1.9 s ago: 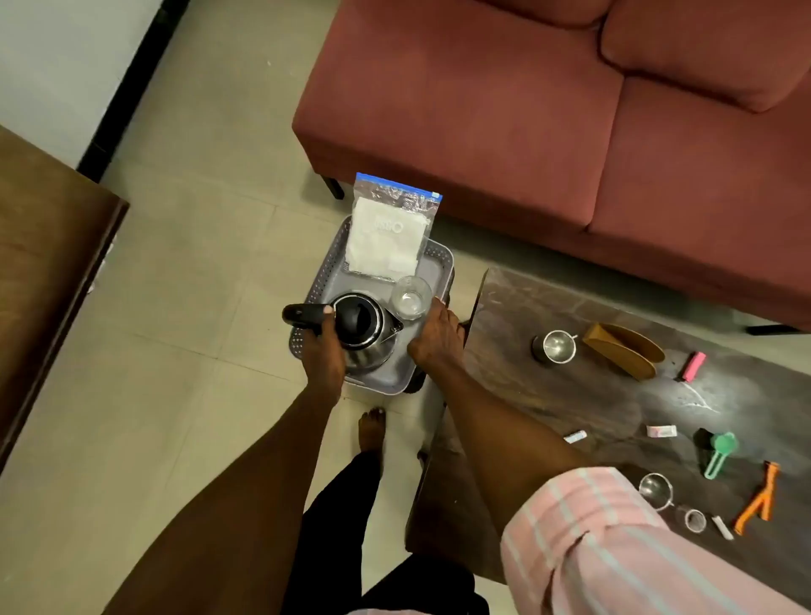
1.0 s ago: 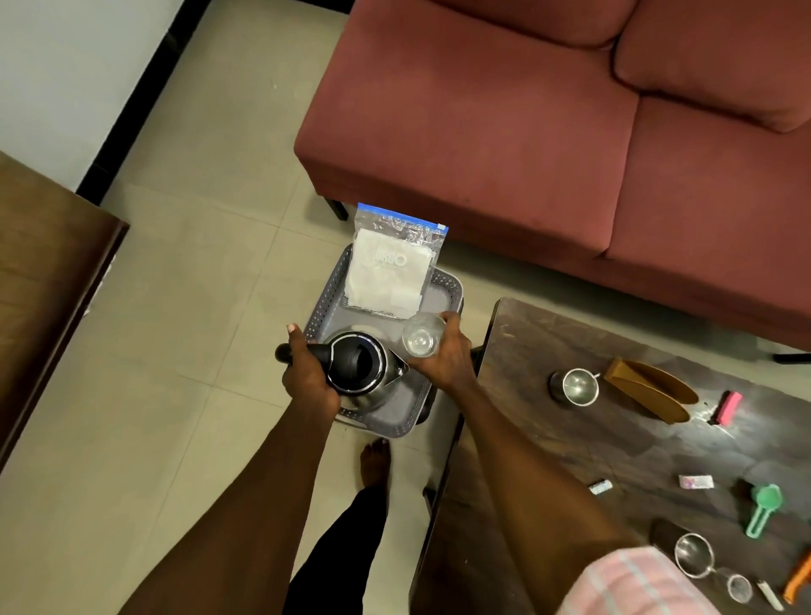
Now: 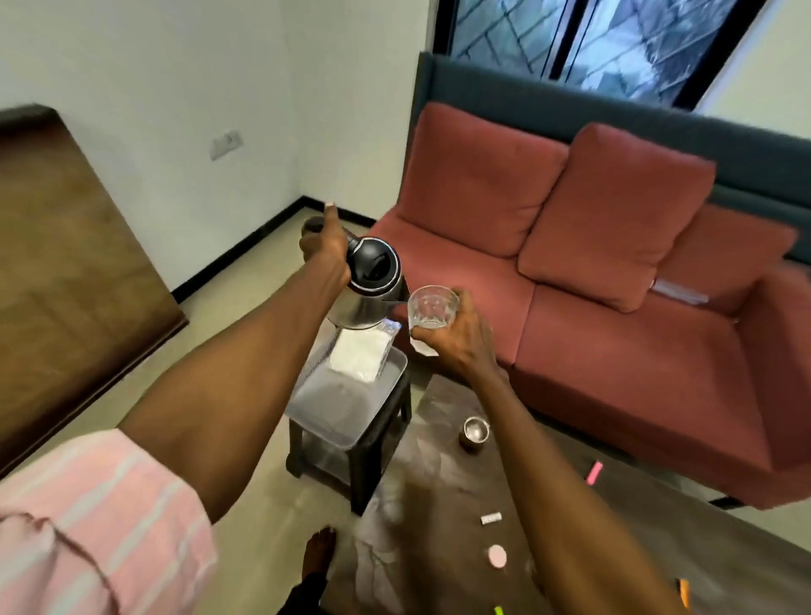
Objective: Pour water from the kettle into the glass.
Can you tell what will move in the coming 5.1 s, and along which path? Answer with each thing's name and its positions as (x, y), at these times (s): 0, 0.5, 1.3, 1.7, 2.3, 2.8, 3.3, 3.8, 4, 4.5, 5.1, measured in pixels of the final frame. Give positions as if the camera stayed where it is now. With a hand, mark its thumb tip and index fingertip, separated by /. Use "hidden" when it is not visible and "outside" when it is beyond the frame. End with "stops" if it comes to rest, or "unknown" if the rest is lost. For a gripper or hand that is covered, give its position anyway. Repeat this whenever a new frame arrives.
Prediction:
steel kettle with black lid and handle: (366, 279) (389, 126) outside outside outside outside outside outside outside outside outside
clear drinking glass: (431, 318) (455, 222) (474, 118) (471, 106) (475, 95) (480, 95) (487, 104) (486, 105) (483, 105) (472, 103) (462, 114)
left hand: (332, 200)/(337, 226) outside outside outside outside outside outside outside outside outside outside
right hand: (408, 330)/(443, 300) (423, 224)/(471, 181) (436, 100)/(509, 68) (431, 80)/(510, 52) (439, 62)/(516, 42) (442, 56)/(520, 45) (452, 58)/(525, 55) (452, 64)/(524, 61) (446, 66)/(518, 63) (435, 62)/(506, 59) (427, 70)/(500, 69)

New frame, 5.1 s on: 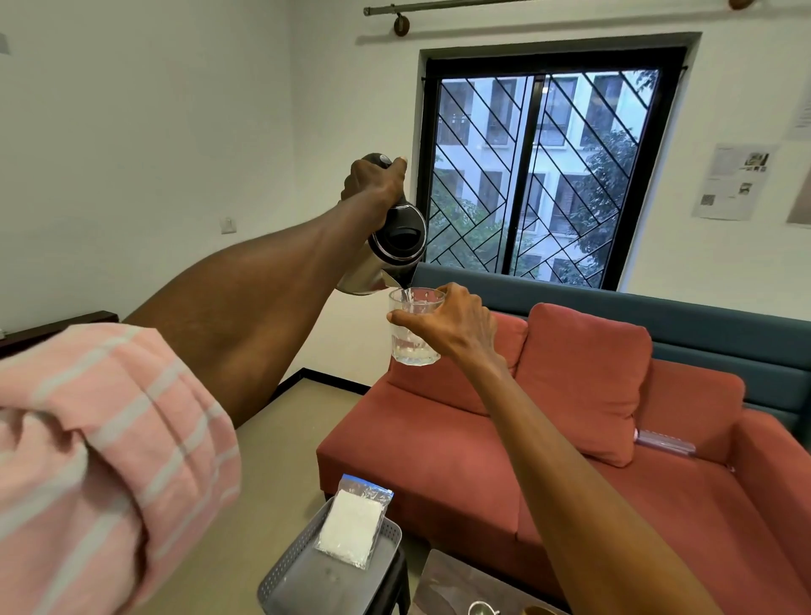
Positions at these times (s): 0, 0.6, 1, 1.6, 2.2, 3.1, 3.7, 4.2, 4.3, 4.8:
clear drinking glass: (416, 326) (413, 327) (413, 331) (406, 332) (399, 335) (398, 339) (397, 341) stops
left hand: (406, 153)/(385, 168) (405, 151)/(385, 166) (408, 155)/(387, 169) (406, 155)/(387, 169) (403, 161)/(383, 173) (403, 162)/(385, 171) (404, 164)/(384, 175) (403, 169)/(386, 181) (402, 174)/(383, 190) (404, 177)/(384, 188)
right hand: (391, 309)/(436, 301) (386, 310)/(434, 306) (385, 315)/(434, 309) (379, 315)/(428, 311) (373, 318)/(420, 319) (370, 319)/(417, 327) (371, 320)/(418, 326) (370, 323)/(418, 330) stops

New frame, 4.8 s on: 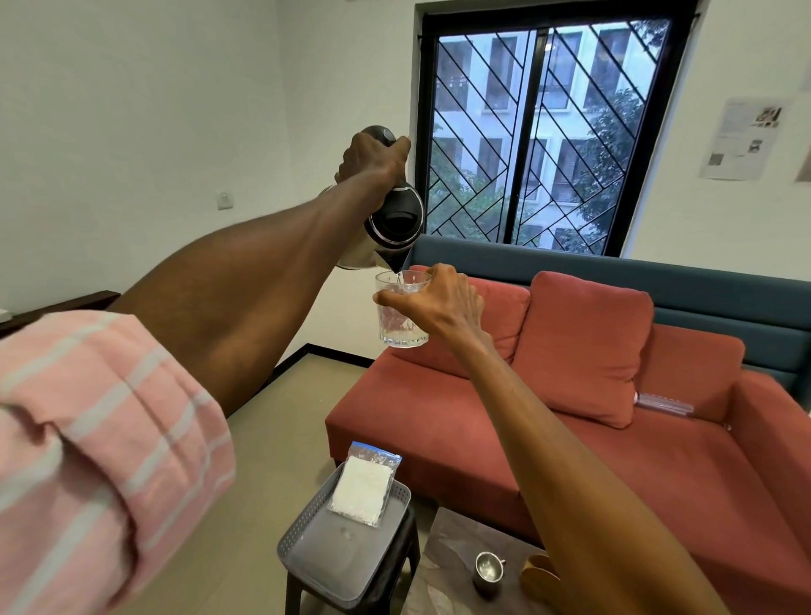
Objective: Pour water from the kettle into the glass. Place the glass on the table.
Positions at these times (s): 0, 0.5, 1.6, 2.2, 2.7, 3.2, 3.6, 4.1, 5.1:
steel kettle with black lid and handle: (381, 218) (382, 217) (380, 222) (359, 303) (346, 400) (337, 477) (332, 524) (333, 542) (331, 534)
clear drinking glass: (403, 309) (405, 310) (403, 313) (405, 362) (395, 425) (384, 464) (371, 483) (380, 501) (405, 509)
left hand: (406, 136)/(386, 149) (408, 135)/(388, 149) (408, 140)/(388, 154) (358, 221)/(347, 242) (325, 332)/(332, 350) (310, 411)/(310, 432) (310, 448)/(314, 470) (313, 467)/(318, 486) (331, 464)/(325, 475)
right hand: (376, 287)/(426, 297) (378, 289)/(429, 297) (375, 295)/(426, 302) (378, 351)/(423, 336) (372, 428)/(411, 408) (363, 471)/(401, 453) (350, 488)/(388, 473) (358, 505)/(393, 492) (381, 507)/(421, 506)

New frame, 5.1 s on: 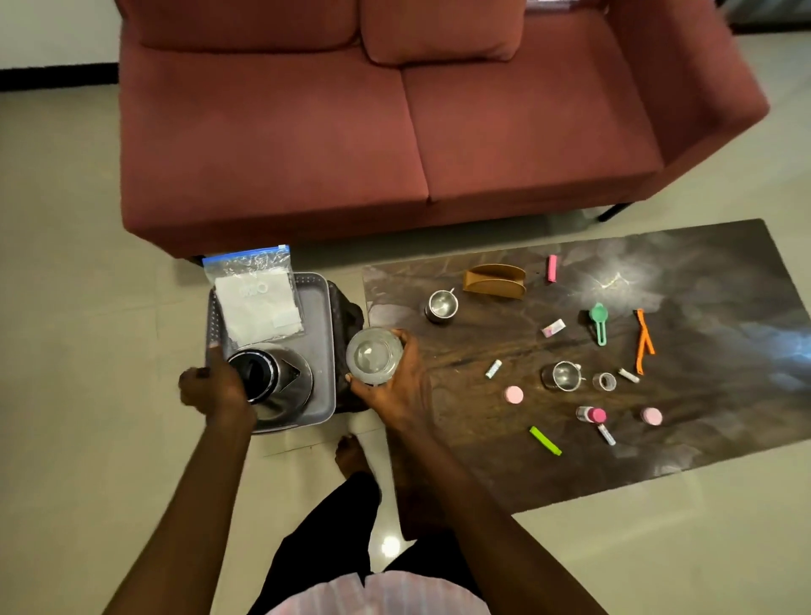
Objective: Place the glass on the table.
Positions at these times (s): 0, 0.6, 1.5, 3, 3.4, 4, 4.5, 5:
clear drinking glass: (374, 356) (477, 371) (517, 329) (422, 267) stops
left hand: (212, 346)/(216, 363) (467, 344)/(496, 360) (520, 315)/(531, 318) (409, 258)/(430, 256) (408, 261)/(428, 259) (390, 282)/(401, 284) (393, 318)/(399, 318) (249, 278)/(254, 277)
right hand: (343, 379)/(388, 334) (459, 380)/(499, 354) (512, 338)/(535, 312) (417, 282)/(435, 251) (412, 284)/(432, 252) (421, 290)/(449, 246) (436, 313)/(456, 283) (310, 312)/(319, 290)

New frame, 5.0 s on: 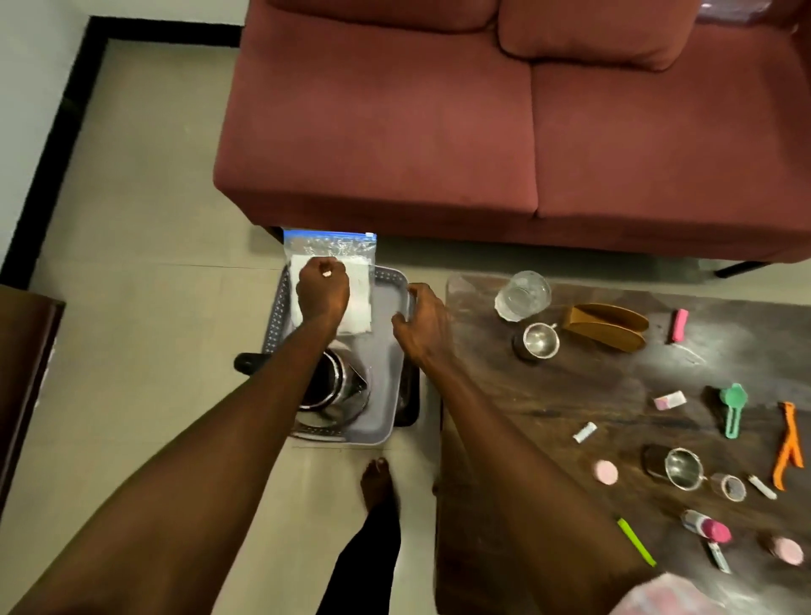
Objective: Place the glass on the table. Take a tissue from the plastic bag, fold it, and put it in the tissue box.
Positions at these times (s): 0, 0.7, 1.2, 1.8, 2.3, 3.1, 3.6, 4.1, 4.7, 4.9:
clear blue-zip bag of tissues: (336, 285) (328, 289) (369, 247) outside hidden hidden hidden hidden hidden hidden
left hand: (334, 264)/(338, 263) (302, 255)/(282, 250) (320, 205)/(312, 206) outside unknown
right hand: (392, 318)/(406, 293) (353, 259)/(381, 241) (427, 214)/(421, 217) outside unknown

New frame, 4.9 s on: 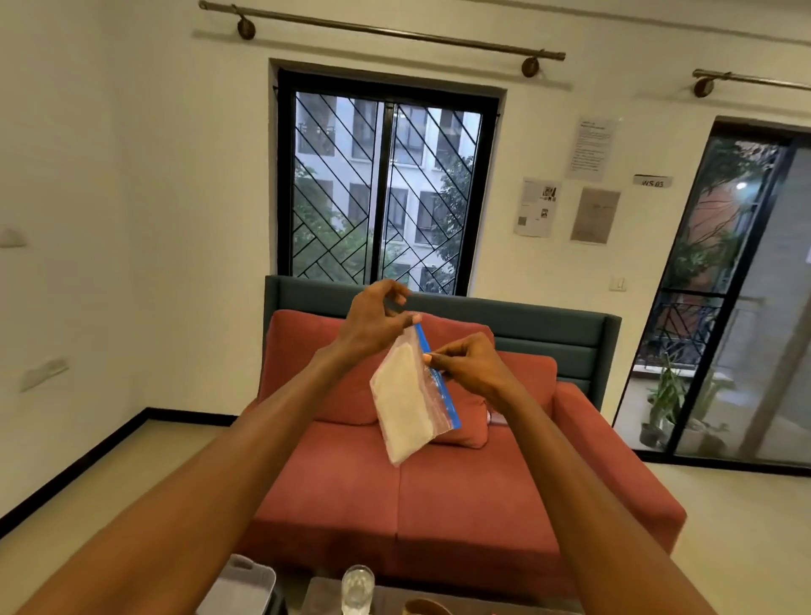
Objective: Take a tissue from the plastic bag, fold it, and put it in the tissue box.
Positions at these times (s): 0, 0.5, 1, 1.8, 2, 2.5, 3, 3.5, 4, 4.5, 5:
clear blue-zip bag of tissues: (413, 397) (422, 409) (437, 417) (427, 408) (435, 413) (435, 407) (421, 418) (415, 404) (411, 417) (432, 375) (438, 343)
left hand: (418, 316)/(407, 300) (436, 344)/(433, 361) (437, 345)/(439, 359) (428, 356)/(435, 365) (434, 355)/(438, 368) (433, 346)/(434, 360) (423, 352)/(426, 360) (425, 353)/(425, 357) (413, 363)/(407, 365) (417, 323)/(416, 343) (394, 337)/(403, 352)
right hand: (427, 358)/(425, 363) (431, 358)/(430, 363) (448, 352)/(442, 372) (437, 359)/(434, 367) (444, 361)/(444, 377) (440, 356)/(434, 361) (426, 360)/(421, 360) (428, 353)/(424, 355) (444, 376)/(427, 371) (457, 360)/(448, 362) (466, 336)/(462, 347)

